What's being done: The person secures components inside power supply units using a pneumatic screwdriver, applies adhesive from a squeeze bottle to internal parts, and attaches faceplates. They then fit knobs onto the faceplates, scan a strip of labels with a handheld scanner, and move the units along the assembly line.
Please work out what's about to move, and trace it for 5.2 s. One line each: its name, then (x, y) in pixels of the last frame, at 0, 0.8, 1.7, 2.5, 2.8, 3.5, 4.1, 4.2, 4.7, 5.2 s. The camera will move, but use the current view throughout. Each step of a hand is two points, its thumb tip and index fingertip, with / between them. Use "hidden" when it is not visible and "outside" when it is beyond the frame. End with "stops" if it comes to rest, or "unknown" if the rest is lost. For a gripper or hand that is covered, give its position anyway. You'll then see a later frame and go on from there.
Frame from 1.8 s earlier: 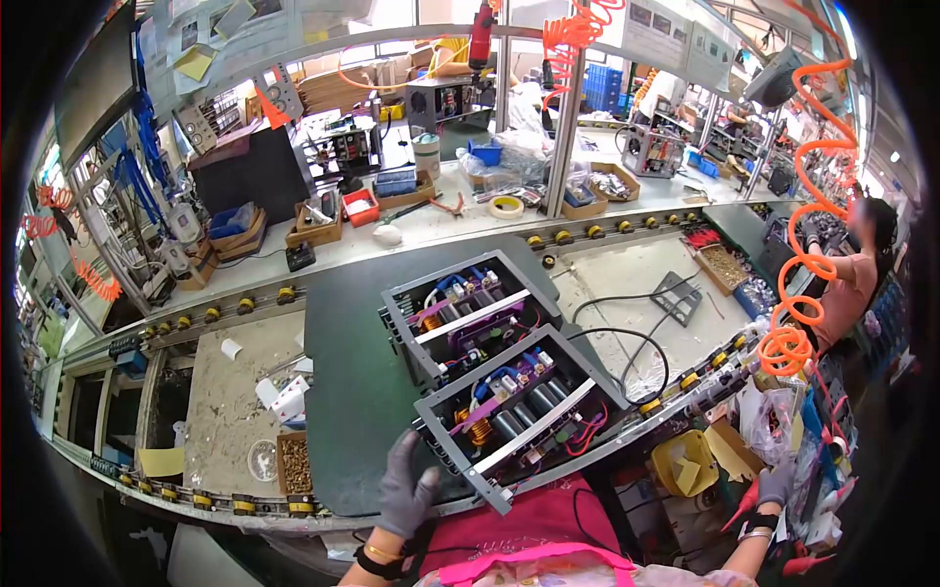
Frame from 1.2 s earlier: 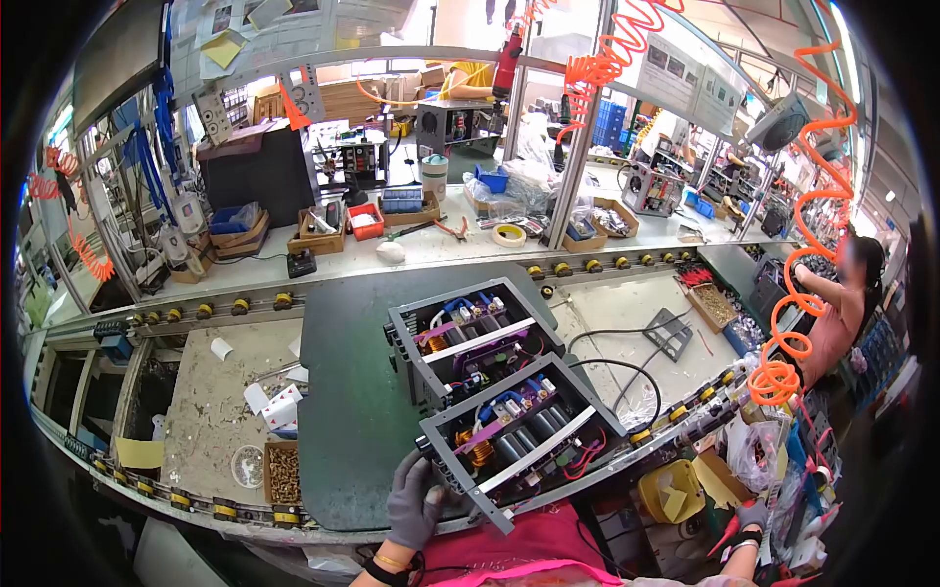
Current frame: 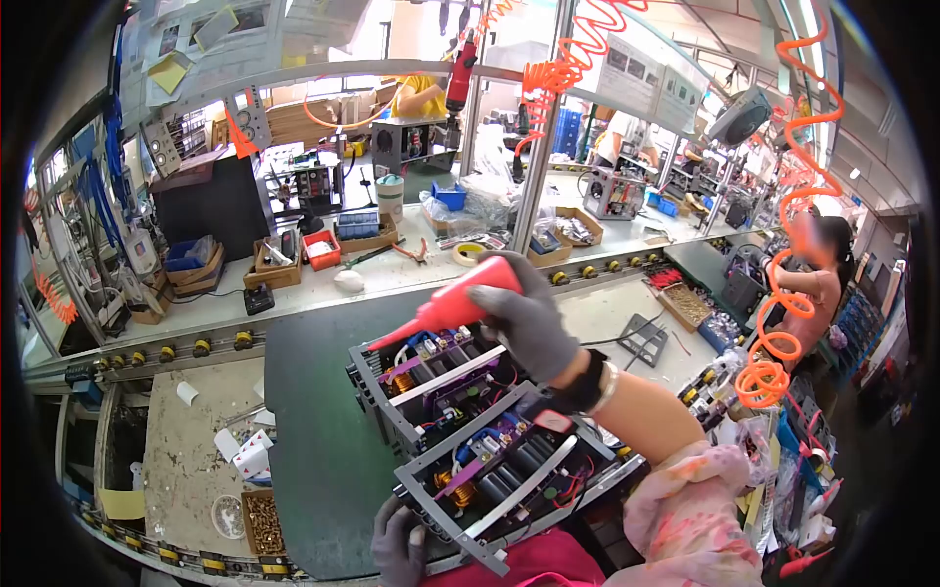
red squeeze bottle: (461, 299) (433, 319) (421, 329) (576, 298) (563, 333) (556, 337) (495, 360) (480, 368) (475, 385) (462, 362)
right hand: (479, 292)/(480, 264) (432, 315)/(442, 293) (413, 337)/(425, 302) (579, 293)/(584, 265) (564, 329)/(571, 303) (555, 334)/(564, 308) (486, 374)/(486, 336) (471, 379)/(471, 343) (467, 398)/(460, 364) (450, 374)/(448, 335)

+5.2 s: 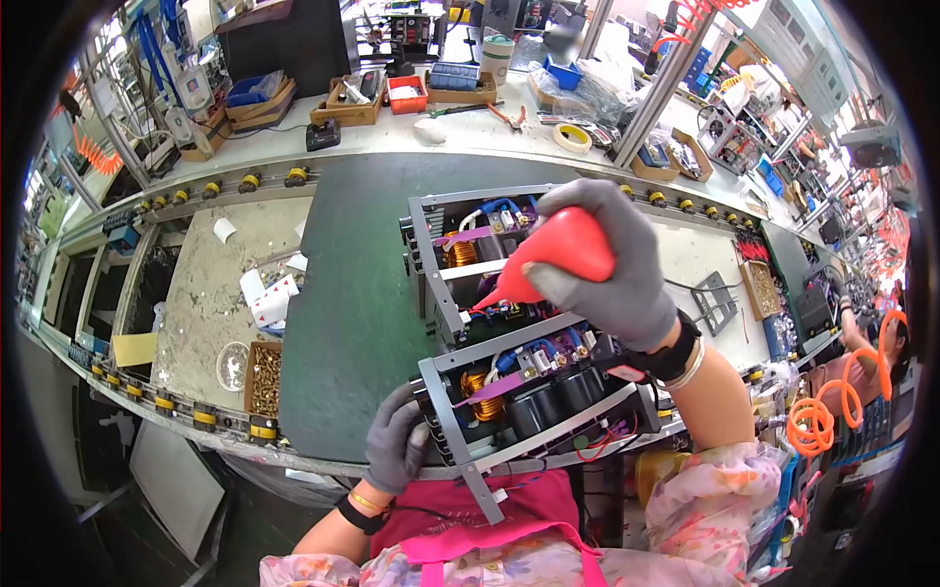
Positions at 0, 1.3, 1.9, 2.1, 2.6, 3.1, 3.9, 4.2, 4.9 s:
open grey power supply unit: (488, 260) (503, 258) (507, 242) (504, 242) (505, 239) (514, 203) (510, 212) (508, 208) (503, 198)
red squeeze bottle: (555, 255) (621, 205) (603, 213) (595, 217) (590, 219) (671, 160) (543, 168) (545, 169) (560, 174)
left hand: (426, 424)/(420, 402) (426, 270)/(429, 284) (475, 270)/(446, 235) (473, 269)/(448, 240) (454, 296)/(439, 257) (458, 153)/(454, 170) stops
right hand: (535, 268)/(550, 212) (663, 202)/(653, 190) (651, 211)/(633, 196) (644, 214)/(626, 201) (635, 219)/(622, 204) (670, 177)/(707, 129) (527, 183)/(551, 142) (527, 183)/(555, 144) (545, 185)/(575, 146)

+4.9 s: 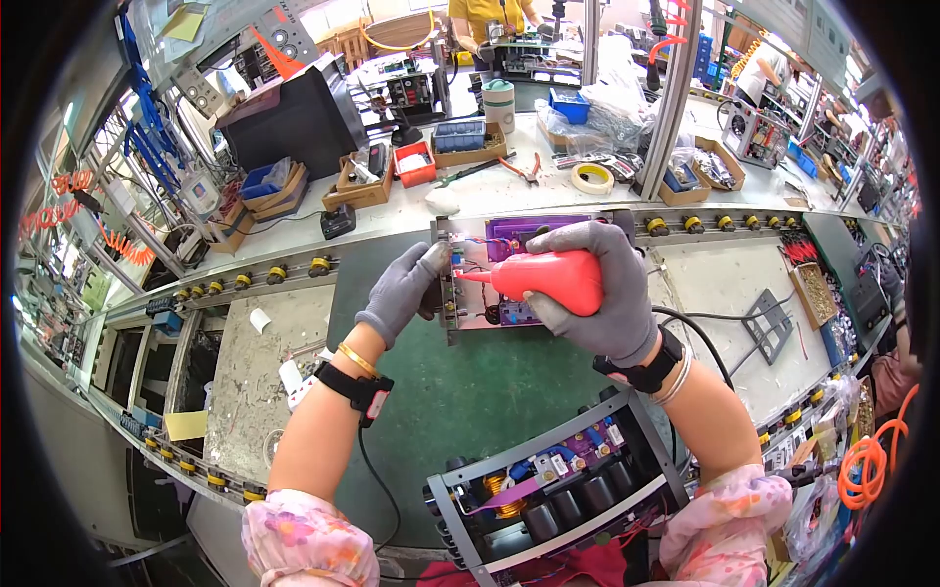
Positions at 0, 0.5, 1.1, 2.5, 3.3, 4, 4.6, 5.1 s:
open grey power supply unit: (517, 274) (525, 259) (512, 245) stops
open grey power supply unit: (555, 493) (555, 493) (555, 493) (555, 493) (567, 483) (545, 466) stops
red squeeze bottle: (543, 279) (568, 293) (546, 313) (532, 586) (730, 539) (718, 532) (721, 551) (632, 584)
left hand: (442, 245)/(448, 265) (441, 223)/(450, 248) (374, 405)/(400, 412) outside/(484, 565) (510, 565)/(489, 532) (481, 551)/(467, 523) (487, 555)/(478, 530) (494, 567)/(474, 520)
right hand: (528, 294)/(556, 241) (559, 306)/(585, 262) (540, 332)/(549, 296) outside (741, 552)/(773, 517) (720, 541)/(755, 511) (734, 567)/(764, 520) outside/(662, 575)

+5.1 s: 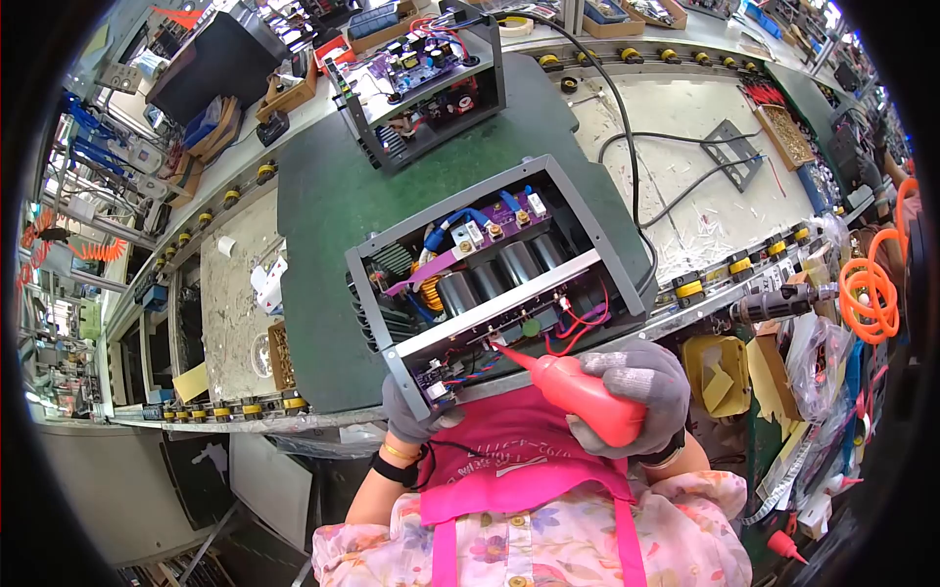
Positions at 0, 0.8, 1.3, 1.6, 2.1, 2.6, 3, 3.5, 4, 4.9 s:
open grey power supply unit: (495, 286) (493, 284) (496, 284) (478, 252) (467, 240) (470, 245) (470, 242) (467, 242) (431, 181) (432, 168)
red squeeze bottle: (582, 396) (555, 424) (549, 431) (556, 415) (477, 352) (475, 332) (517, 350) (507, 360) (524, 358) (422, 298)
left hand: (463, 413)/(436, 364) (471, 417)/(434, 362) (459, 404)/(446, 371) (400, 362)/(400, 315) (358, 313)/(371, 280) (371, 323)/(371, 278) (369, 326)/(374, 283) (359, 324)/(374, 289) (301, 252)/(356, 247) (402, 358)/(405, 350)
right hand: (567, 416)/(612, 378) (533, 451)/(578, 404) (526, 466)/(556, 426) (538, 456)/(599, 466) (496, 373)/(522, 332) (481, 359)/(518, 291) (512, 372)/(573, 312) (507, 389)/(556, 341) (513, 392)/(582, 373) (420, 324)/(395, 306)

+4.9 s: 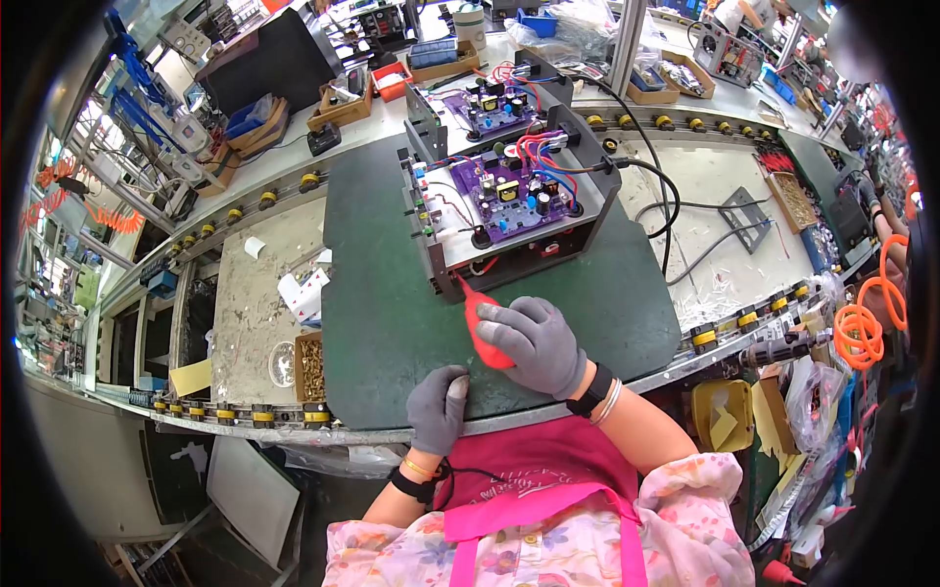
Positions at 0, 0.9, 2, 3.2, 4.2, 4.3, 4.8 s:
open grey power supply unit: (488, 112) (488, 112) (488, 112) (446, 162) (429, 235) (430, 237) (425, 243)
open grey power supply unit: (508, 208) (508, 208) (508, 208) (549, 288) (561, 215) (562, 216) (555, 221)
red squeeze bottle: (486, 326) (791, 462) (774, 478) stops
left hand: (461, 380)/(460, 374) (462, 382)/(465, 375) (370, 160)/(380, 176) (357, 213)/(407, 226) (452, 358)/(464, 342) (454, 359)/(463, 342) (485, 390)/(487, 378)
right hand: (495, 347)/(482, 327) (820, 448)/(820, 442) (463, 331)/(473, 283) (549, 408)/(564, 380) (622, 320)/(666, 275) (634, 304)/(671, 263) (629, 282)/(649, 246)

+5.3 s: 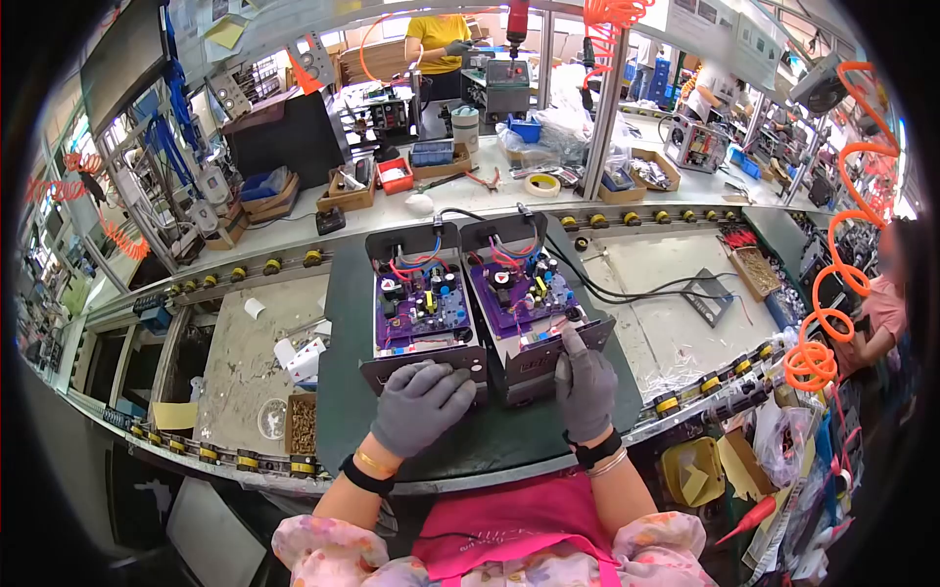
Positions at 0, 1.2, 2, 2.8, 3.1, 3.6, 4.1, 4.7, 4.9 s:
faceplate sticker with holes: hidden (769, 411) (768, 403) (538, 427) (516, 419) (519, 418) (514, 412) (546, 423) (546, 420)
white sticker backing sheet: hidden hidden hidden hidden hidden hidden hidden (475, 443) (417, 465)
left hand: (457, 400)/(471, 386) (432, 387)/(441, 384) (437, 391)/(445, 385) (541, 453)/(547, 448) (510, 434)/(523, 437) (514, 436)/(519, 433) (509, 445)/(513, 441) (426, 450)/(440, 419) (350, 435)/(353, 435)
right hand: (562, 357)/(570, 328) (760, 428)/(778, 418) (760, 406)/(769, 398) (565, 465)/(562, 440) (533, 458)/(535, 428) (529, 454)/(532, 425) (530, 454)/(529, 430) (602, 406)/(588, 403) (611, 407)/(598, 402)

